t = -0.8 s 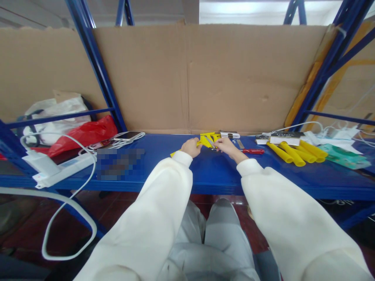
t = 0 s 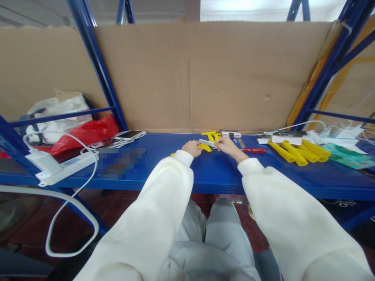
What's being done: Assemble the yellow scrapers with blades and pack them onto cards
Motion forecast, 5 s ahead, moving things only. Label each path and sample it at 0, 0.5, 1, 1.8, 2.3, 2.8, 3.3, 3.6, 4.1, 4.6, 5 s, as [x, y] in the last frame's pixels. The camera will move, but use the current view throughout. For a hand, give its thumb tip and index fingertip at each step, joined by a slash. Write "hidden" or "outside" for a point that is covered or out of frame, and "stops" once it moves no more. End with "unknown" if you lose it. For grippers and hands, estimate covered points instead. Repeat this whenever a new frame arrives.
yellow scraper handle: [204, 148] [205, 146] [205, 148] [206, 147] [208, 147] [209, 148] [209, 148] [209, 148] [210, 147] [214, 149] [214, 150]
metal scraper blade: [207, 143] [209, 145] [207, 145] [208, 143] [210, 143] [211, 143] [211, 143] [211, 143] [213, 143] [219, 149] [219, 147]
left hand: [201, 148]/[200, 146] [201, 149]/[200, 147] [202, 149]/[201, 146] [203, 148]/[207, 141] [204, 147]/[210, 141] [204, 149]/[211, 144] [205, 149]/[211, 144] [205, 149]/[211, 144] [206, 149]/[212, 143] [210, 150]/[218, 146] [211, 151]/[218, 146]
right hand: [214, 144]/[214, 147] [214, 149]/[213, 152] [214, 149]/[214, 152] [212, 149]/[215, 151] [210, 147]/[213, 148] [210, 148]/[213, 148] [209, 149]/[213, 148] [209, 147]/[211, 147] [211, 145]/[213, 144] [212, 139]/[213, 140] [210, 138]/[216, 141]

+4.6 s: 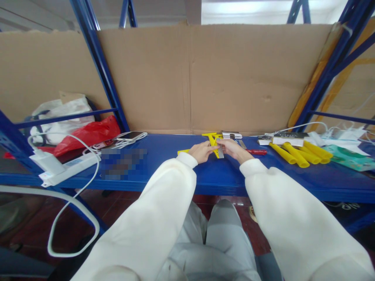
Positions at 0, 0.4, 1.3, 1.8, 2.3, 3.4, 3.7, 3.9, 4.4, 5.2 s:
metal scraper blade: [220, 150] [220, 148] [218, 146] [214, 145] stops
yellow scraper clamp plate: hidden hidden hidden [226, 144] [226, 144] [226, 144] [226, 144] [227, 144] [229, 143] [231, 132]
left hand: [211, 152]/[219, 147] [212, 152]/[219, 148] [208, 150]/[216, 146] [206, 149]/[213, 145] [205, 149]/[211, 144] [206, 150]/[211, 144] [205, 150]/[211, 143] [205, 150]/[211, 143] [205, 150]/[211, 143] [205, 150]/[209, 138]
right hand: [213, 141]/[214, 141] [211, 139]/[217, 142] [212, 142]/[216, 143] [221, 138]/[221, 137] [232, 138]/[232, 135] [230, 147]/[230, 147] [232, 147]/[230, 147] [232, 147]/[231, 147] [233, 148]/[231, 146] [230, 127]/[231, 130]

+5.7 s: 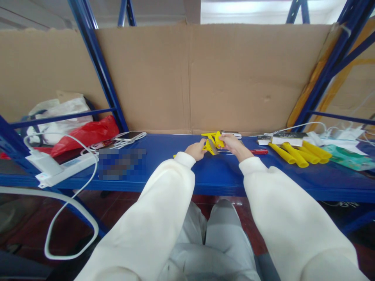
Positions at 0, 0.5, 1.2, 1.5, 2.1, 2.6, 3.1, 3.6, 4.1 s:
yellow scraper clamp plate: [218, 140] [214, 144] [212, 146] [212, 146] [212, 146] [214, 150] stops
left hand: [206, 151]/[207, 142] [205, 151]/[206, 142] [206, 151]/[207, 140] [205, 151]/[207, 140] [205, 150]/[210, 146] [208, 153]/[212, 149] stops
right hand: [214, 134]/[216, 137] [209, 140]/[214, 144] [207, 141]/[213, 146] [208, 142]/[214, 145] [211, 143]/[214, 143] [212, 147]/[214, 146] [210, 141]/[209, 143] [222, 136]/[221, 136] [236, 145]/[231, 142]

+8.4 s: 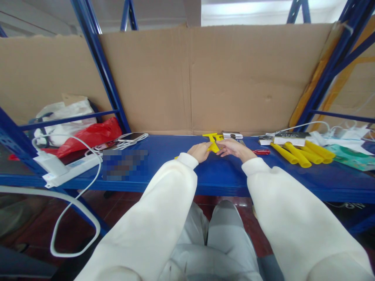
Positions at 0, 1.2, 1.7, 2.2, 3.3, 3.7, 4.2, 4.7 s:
yellow scraper handle: [213, 148] [208, 145] [209, 146] [209, 146] [204, 144] [202, 142] stops
metal scraper blade: hidden hidden hidden hidden [208, 141] [204, 136] stops
yellow scraper clamp plate: [214, 146] [211, 144] [211, 145] [212, 145] [205, 142] [203, 141] stops
left hand: [208, 151]/[213, 144] [203, 148]/[209, 145] [204, 149]/[209, 145] [204, 149]/[209, 145] [204, 150]/[204, 152] [206, 149]/[202, 148] [205, 148]/[202, 145] [204, 147]/[202, 145]
right hand: [214, 143]/[214, 144] [236, 143]/[234, 144] [235, 148]/[234, 146] unknown

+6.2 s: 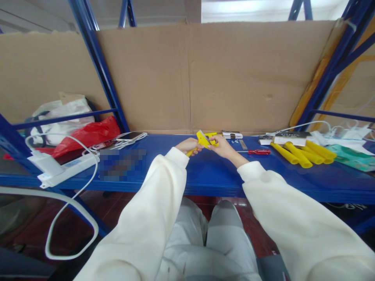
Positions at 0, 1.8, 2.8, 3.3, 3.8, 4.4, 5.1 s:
yellow scraper handle: [202, 140] [196, 143] [195, 142] [196, 142] [194, 142] [193, 141] [191, 139]
yellow scraper clamp plate: [203, 140] [198, 142] [197, 142] [197, 141] [195, 141] [194, 140] [192, 138]
red-handled screwdriver: [251, 152] [243, 152] [235, 152] [234, 152] [232, 151] [229, 152] [227, 152]
left hand: [205, 149]/[201, 148] [197, 149]/[198, 149] [197, 150]/[198, 149] [197, 150]/[198, 150] [194, 149]/[194, 149] [193, 147]/[192, 149] [192, 145]/[191, 146]
right hand: [207, 146]/[209, 143] [240, 154]/[240, 152] [232, 155]/[233, 154] [232, 155]/[233, 154] [229, 153]/[231, 154] [225, 155]/[229, 152] [222, 155]/[228, 154]

